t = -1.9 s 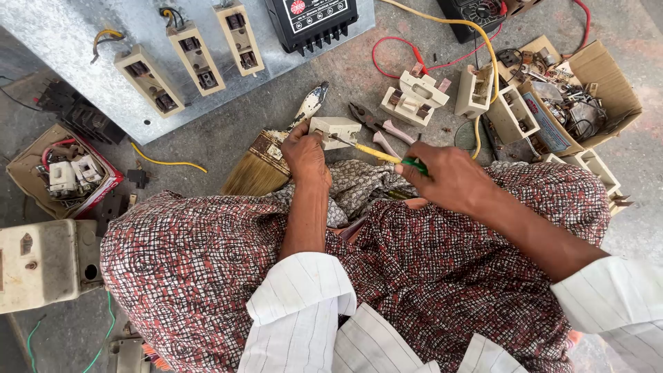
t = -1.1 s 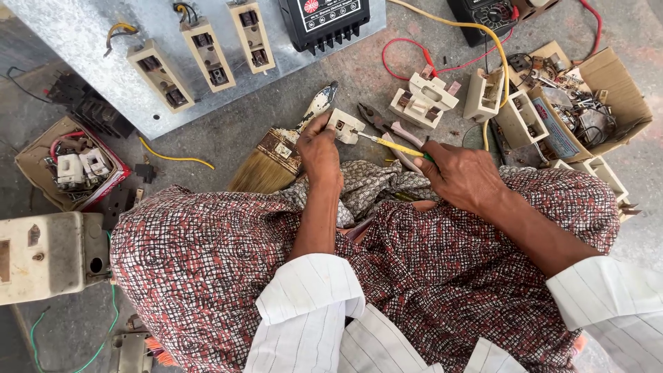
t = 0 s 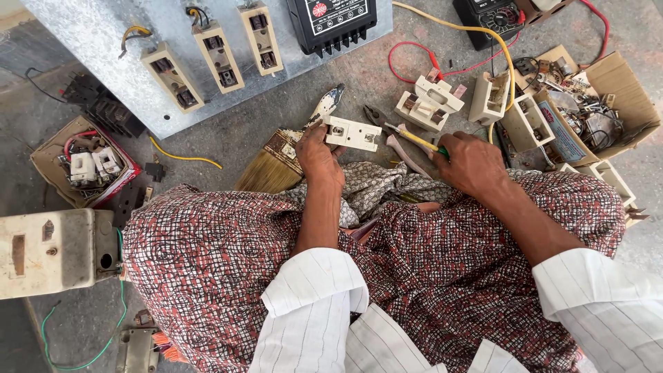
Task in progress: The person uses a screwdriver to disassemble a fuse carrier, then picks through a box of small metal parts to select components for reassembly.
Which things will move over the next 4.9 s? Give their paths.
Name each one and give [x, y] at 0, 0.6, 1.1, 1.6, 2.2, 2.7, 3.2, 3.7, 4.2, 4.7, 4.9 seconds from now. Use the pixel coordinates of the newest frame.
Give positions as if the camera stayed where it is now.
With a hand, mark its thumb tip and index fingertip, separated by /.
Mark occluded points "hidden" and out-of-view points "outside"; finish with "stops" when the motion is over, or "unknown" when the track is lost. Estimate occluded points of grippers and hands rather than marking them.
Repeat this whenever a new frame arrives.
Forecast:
white ceramic fuse holder: [352, 134] [366, 145] [370, 160] [366, 158] [369, 158] [337, 154] [346, 157] [372, 147] [377, 150] [376, 142] [383, 137]
yellow and green screwdriver: [420, 142] hidden hidden hidden hidden [434, 150] stops
left hand: [321, 127]/[326, 120] [344, 130]/[347, 125] [355, 133]/[357, 132] [349, 124]/[348, 126] [351, 136]/[362, 131] [313, 134]/[316, 142] [324, 136]/[333, 132] [360, 121]/[363, 122] [374, 124]/[369, 124] [373, 140]/[363, 118] [381, 140]/[374, 116]
right hand: [434, 156]/[445, 151] [364, 149]/[368, 121] [363, 148]/[370, 126] [371, 158]/[368, 125] [381, 154]/[377, 141] [404, 118]/[402, 118] [377, 151]/[373, 132] [463, 105]/[459, 108] [513, 106]/[504, 108] [456, 154]/[449, 150] [453, 149]/[449, 144]

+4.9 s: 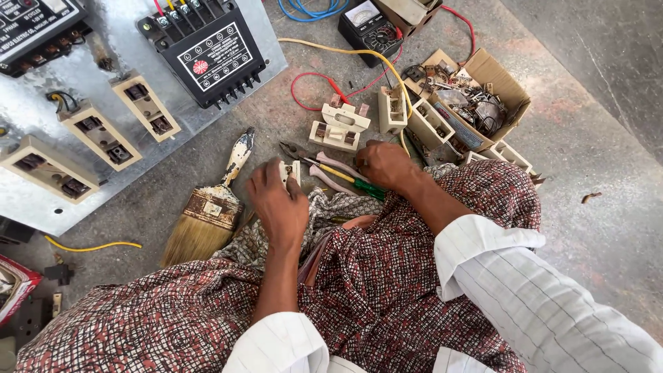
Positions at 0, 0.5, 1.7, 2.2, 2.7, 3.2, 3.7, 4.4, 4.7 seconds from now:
small metal terminal piece: hidden [328, 187] [323, 179] [323, 177] [322, 176] stops
left hand: [289, 180]/[275, 159] [325, 190]/[330, 178] [318, 184]/[321, 180] [320, 182]/[321, 176] [317, 178]/[317, 174] [318, 181]/[320, 178] [319, 180]/[324, 179] [310, 177]/[319, 174] [315, 176]/[322, 177]
right hand: [363, 168]/[360, 164] [333, 187]/[333, 189] [333, 173]/[324, 166] [329, 171]/[325, 171] [328, 171]/[323, 171] [327, 174]/[321, 169] [322, 174]/[318, 169] [319, 180]/[314, 171] [317, 179]/[312, 169]

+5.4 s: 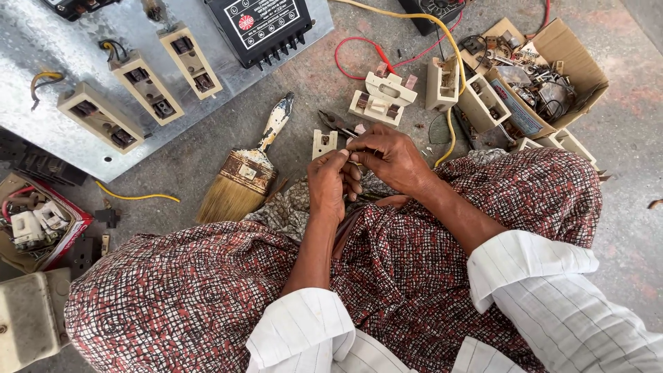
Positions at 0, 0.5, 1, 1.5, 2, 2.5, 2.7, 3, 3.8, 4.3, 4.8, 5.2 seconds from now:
white ceramic fuse holder: [324, 144] [324, 144] [324, 144] [324, 144] [324, 144] [313, 156] [312, 155] [312, 153] [315, 148] [312, 145] [325, 160] [324, 160]
yellow and green screwdriver: hidden hidden hidden hidden hidden hidden hidden hidden [363, 147] [351, 140] [341, 123] [314, 124]
small metal terminal piece: [350, 154] [352, 153] [352, 152] [351, 150] [353, 153] [319, 140] [314, 140] [314, 140] [315, 139] hidden hidden hidden
left hand: [343, 152]/[355, 160] [349, 149]/[349, 148] [348, 150]/[351, 149] [348, 148]/[351, 145] [352, 152]/[350, 145] [306, 159]/[299, 139] [313, 161]/[301, 141] [313, 162]/[304, 142] [330, 159]/[305, 146] [320, 164]/[321, 122] [322, 141]/[322, 130] [318, 138]/[316, 127]
right hand: [356, 158]/[351, 145] [356, 157]/[350, 145] [358, 156]/[351, 145] [357, 153]/[351, 143] [357, 150]/[351, 149] [329, 141]/[326, 132] [321, 147]/[319, 138] [327, 145]/[324, 139] [371, 150]/[375, 139] [361, 148]/[359, 136] [363, 103]/[357, 81] [307, 104]/[298, 78]

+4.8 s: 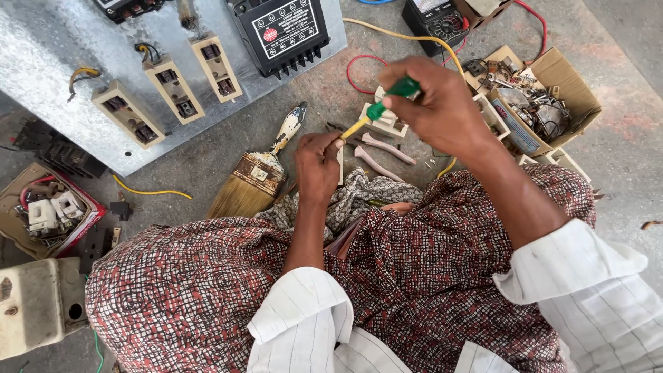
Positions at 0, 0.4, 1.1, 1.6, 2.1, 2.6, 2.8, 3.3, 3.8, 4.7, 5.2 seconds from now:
yellow and green screwdriver: [362, 122] [340, 120] [338, 123] [336, 125] [337, 128] [340, 127] [341, 127] [337, 130] [339, 130] [336, 131] [332, 132]
left hand: [337, 143]/[337, 133] [333, 140]/[331, 130] [333, 142]/[331, 132] [335, 142]/[332, 132] [336, 144]/[332, 134] [331, 143]/[330, 133] [326, 144]/[330, 130] [334, 162]/[323, 129] [335, 164]/[328, 139] stops
right hand: [383, 105]/[379, 84] [334, 101]/[328, 78] [348, 106]/[318, 87] [350, 107]/[318, 90] [343, 116]/[316, 98] [332, 124]/[341, 96] [335, 121]/[341, 94] [332, 115]/[346, 95] [334, 111]/[345, 90] [334, 118]/[342, 99] [330, 124]/[329, 104]

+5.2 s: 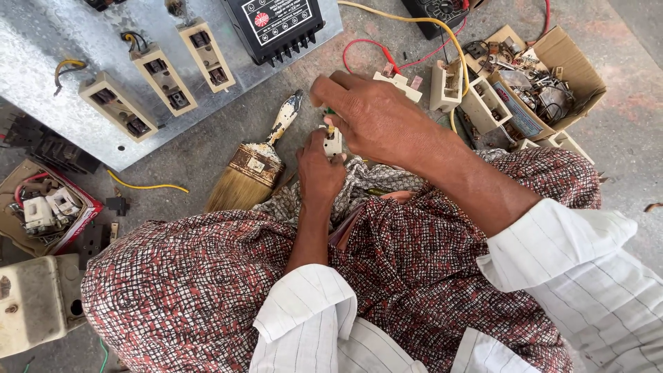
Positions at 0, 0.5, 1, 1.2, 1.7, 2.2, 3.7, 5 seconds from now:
white ceramic fuse holder: [333, 144] [330, 149] [331, 145] [334, 144] [298, 118] [282, 131] [283, 127] [278, 126]
yellow and green screwdriver: [330, 126] [334, 128] [338, 129] [339, 129] [361, 129] [358, 136] [341, 139] [329, 141]
left hand: [339, 158]/[325, 130] [337, 160]/[325, 131] [344, 155]/[319, 137] [346, 157]/[322, 141] [309, 129]/[277, 101] [289, 127]/[258, 107] [257, 117]/[257, 105] [248, 112]/[251, 107]
right hand: [328, 117]/[327, 96] [313, 118]/[316, 97] [315, 118]/[328, 97] [336, 124]/[352, 104] [391, 146]/[383, 122] [381, 151]/[376, 128] [362, 148]/[361, 136] [350, 156]/[359, 149]

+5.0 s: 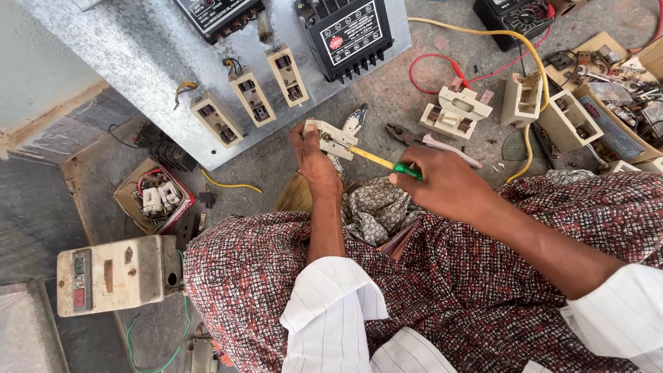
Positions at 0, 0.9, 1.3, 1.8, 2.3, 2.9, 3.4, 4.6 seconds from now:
white ceramic fuse holder: [334, 140] [335, 141] [333, 142] [331, 140] [330, 141] [331, 142] [330, 146] [334, 163]
yellow and green screwdriver: [377, 160] [376, 158] [376, 159] [378, 160] [377, 160] [375, 160] [374, 166] [375, 176]
left hand: [308, 128]/[312, 122] [316, 129]/[315, 122] [315, 130]/[315, 122] [310, 128]/[311, 123] [312, 130]/[312, 123] [316, 132]/[315, 126] [316, 129]/[314, 123] [305, 142]/[314, 134]
right hand: [396, 175]/[406, 168] [396, 174]/[410, 174] [396, 165]/[408, 171] [396, 158]/[397, 178] [395, 159]/[395, 184] [393, 172]/[405, 181] [384, 171]/[397, 167] [392, 188]/[398, 175]

